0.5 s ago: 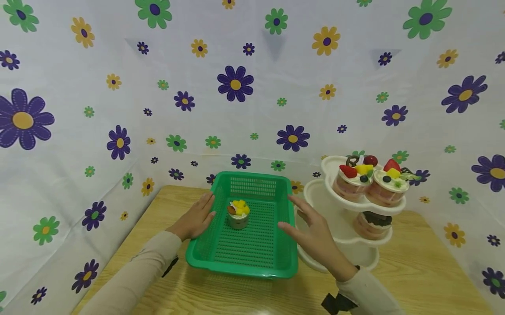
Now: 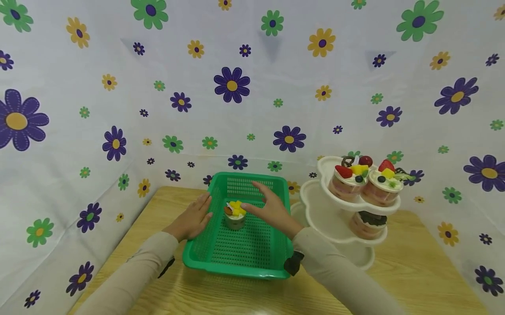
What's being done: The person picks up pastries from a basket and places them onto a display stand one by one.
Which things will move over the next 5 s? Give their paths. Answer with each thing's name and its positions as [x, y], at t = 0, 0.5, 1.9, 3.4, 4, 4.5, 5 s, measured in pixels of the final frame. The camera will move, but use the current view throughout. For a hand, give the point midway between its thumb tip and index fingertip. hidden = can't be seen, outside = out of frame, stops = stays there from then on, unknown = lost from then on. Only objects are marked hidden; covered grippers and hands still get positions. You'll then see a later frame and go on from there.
pastry cup with yellow fruit topping: [234, 214] [234, 214] [236, 215] [246, 192] [271, 201] [299, 211] [319, 217]
right hand: [248, 192] [241, 200] [240, 211] [249, 189] [276, 199] [302, 207] [322, 211]

